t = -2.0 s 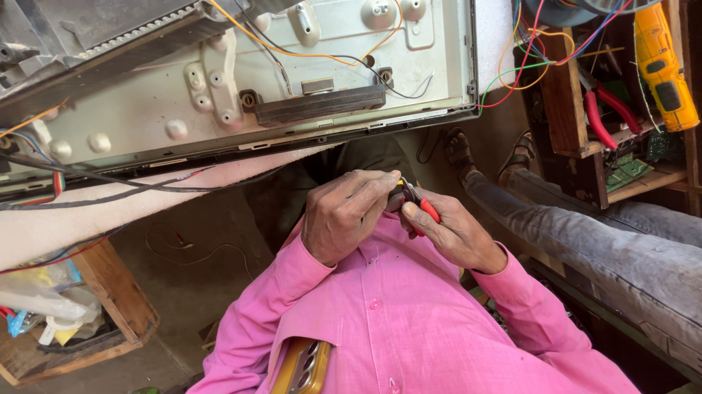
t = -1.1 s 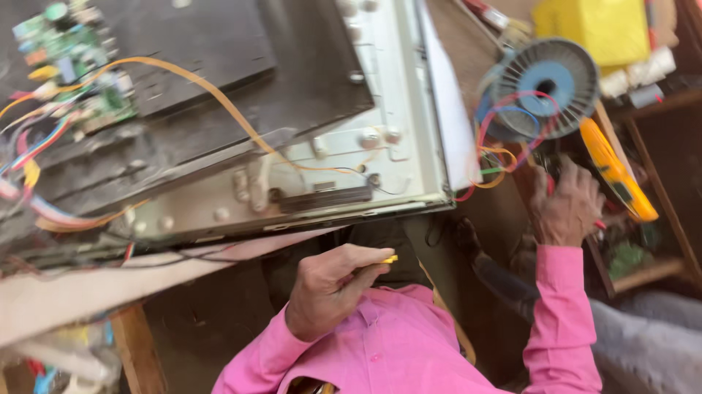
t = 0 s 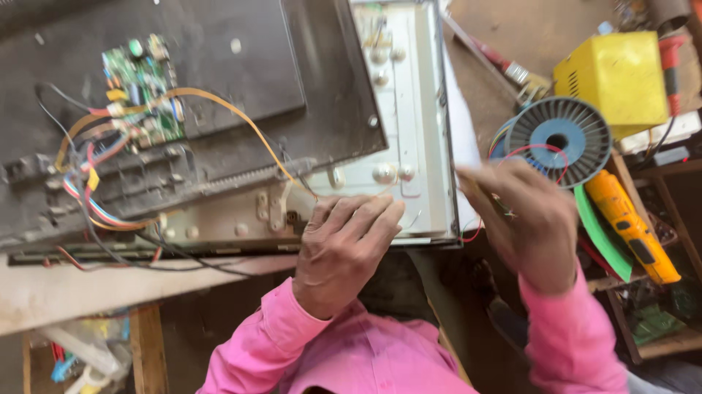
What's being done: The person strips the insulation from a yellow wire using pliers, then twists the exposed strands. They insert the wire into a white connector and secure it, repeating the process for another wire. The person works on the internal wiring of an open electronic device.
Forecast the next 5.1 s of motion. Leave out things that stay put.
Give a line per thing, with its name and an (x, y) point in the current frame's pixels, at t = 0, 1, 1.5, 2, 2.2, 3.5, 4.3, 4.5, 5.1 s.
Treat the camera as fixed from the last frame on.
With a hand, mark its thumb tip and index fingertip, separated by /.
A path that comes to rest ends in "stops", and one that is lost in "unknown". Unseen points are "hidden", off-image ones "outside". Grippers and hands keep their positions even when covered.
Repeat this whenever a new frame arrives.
short yellow sleeve: hidden hidden (408, 270) (459, 254) (465, 248) (456, 265) (423, 275) (418, 273) (398, 268)
long yellow wire: (252, 126) (271, 149) (271, 177) (271, 184) (278, 185) (280, 181) (277, 178) (279, 176) (286, 191)
thin black wire: hidden (282, 151) (273, 169) hidden hidden (293, 180) (294, 185) (295, 184) (300, 196)
left hand: (390, 226)/(393, 204) (426, 233)/(422, 227) (382, 279)/(378, 262) (371, 283)/(370, 270) (388, 280)/(387, 268) (414, 283)/(408, 276) (403, 278)/(398, 239) (403, 278)/(406, 245) (397, 275)/(397, 256)
right hand: (459, 195)/(458, 176) (480, 233)/(483, 220) (389, 288)/(397, 275) (438, 274)/(441, 268) (456, 271)/(452, 258) (458, 277)/(466, 255) (410, 279)/(422, 261) (408, 278)/(419, 260) (440, 259)/(440, 254)

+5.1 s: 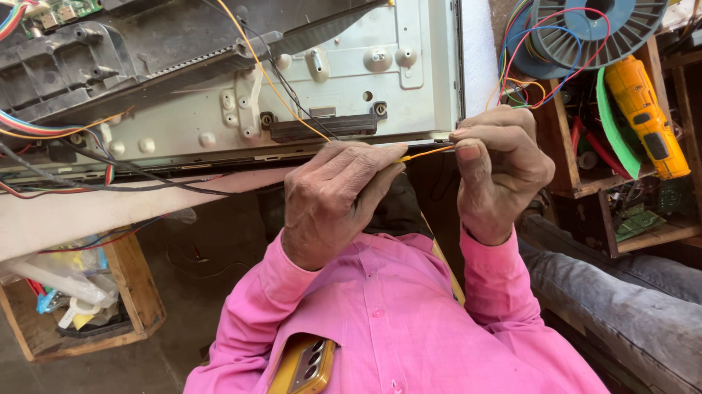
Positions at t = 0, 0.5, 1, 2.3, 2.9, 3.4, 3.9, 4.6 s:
short yellow sleeve: (404, 160) (396, 167) (389, 173) hidden hidden hidden hidden hidden
short yellow sleeve: outside outside outside (449, 34) (456, 96) (449, 100) (448, 97) (402, 84)
long yellow wire: (258, 60) (239, 46) (240, 43) outside outside outside outside outside
thin black wire: (279, 74) (280, 68) (282, 62) outside outside outside outside outside
left hand: (401, 168)/(403, 144) (389, 166)/(393, 147) (390, 172)/(400, 151) (387, 116)/(377, 102) (394, 124)/(381, 114) (397, 122)/(384, 112) (396, 119)/(384, 109) (391, 99)/(373, 55)
right hand: (453, 146)/(450, 142) (402, 189)/(407, 164) (428, 179)/(425, 160) (449, 40)/(460, 13) (454, 110)/(468, 78) (449, 112)/(464, 81) (448, 110)/(464, 79) (418, 90)/(419, 71)

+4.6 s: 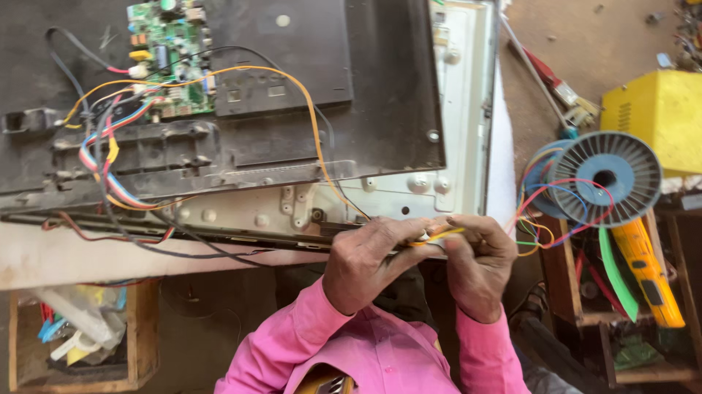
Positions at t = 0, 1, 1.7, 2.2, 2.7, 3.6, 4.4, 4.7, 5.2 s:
short yellow sleeve: (441, 235) (413, 239) hidden hidden hidden hidden hidden hidden hidden
long yellow wire: (309, 104) (310, 114) (311, 81) (302, 59) (290, 58) outside outside outside outside
thin black wire: (326, 123) (315, 127) (266, 76) (258, 62) hidden hidden hidden hidden outside
black TV back cover with circuit board: (197, 71) (197, 71) (152, 55) (161, 47) (100, 53) (310, 44) stops
left hand: (431, 249)/(424, 219) (421, 247)/(421, 225) (387, 223)/(383, 211) (378, 210)/(372, 201) (389, 203)/(392, 189) outside (445, 38)/(455, 20) (447, 26)/(451, 14) (443, 22)/(442, 20)
right hand: (452, 237)/(454, 219) (437, 240)/(435, 226) (426, 78)/(421, 81) (434, 70)/(427, 63) (423, 41)/(399, 29) (435, 52)/(430, 43) (453, 41)/(464, 22) (455, 44)/(466, 24) (470, 34)/(488, 26)

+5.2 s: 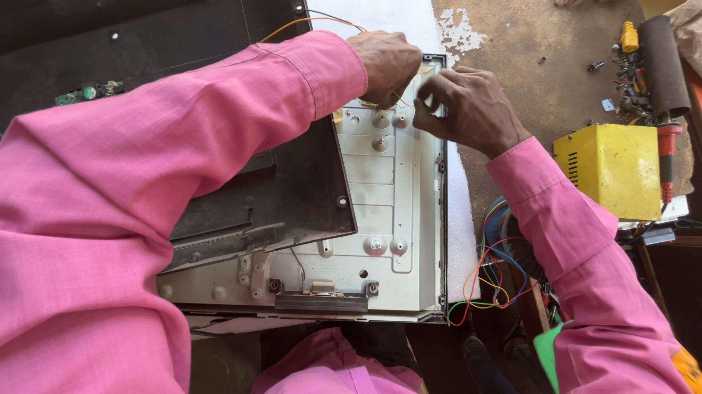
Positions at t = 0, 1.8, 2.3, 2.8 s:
right hand: (408, 109)/(423, 101) (383, 104)/(407, 73) (378, 98)/(378, 85) (388, 107)/(386, 91)

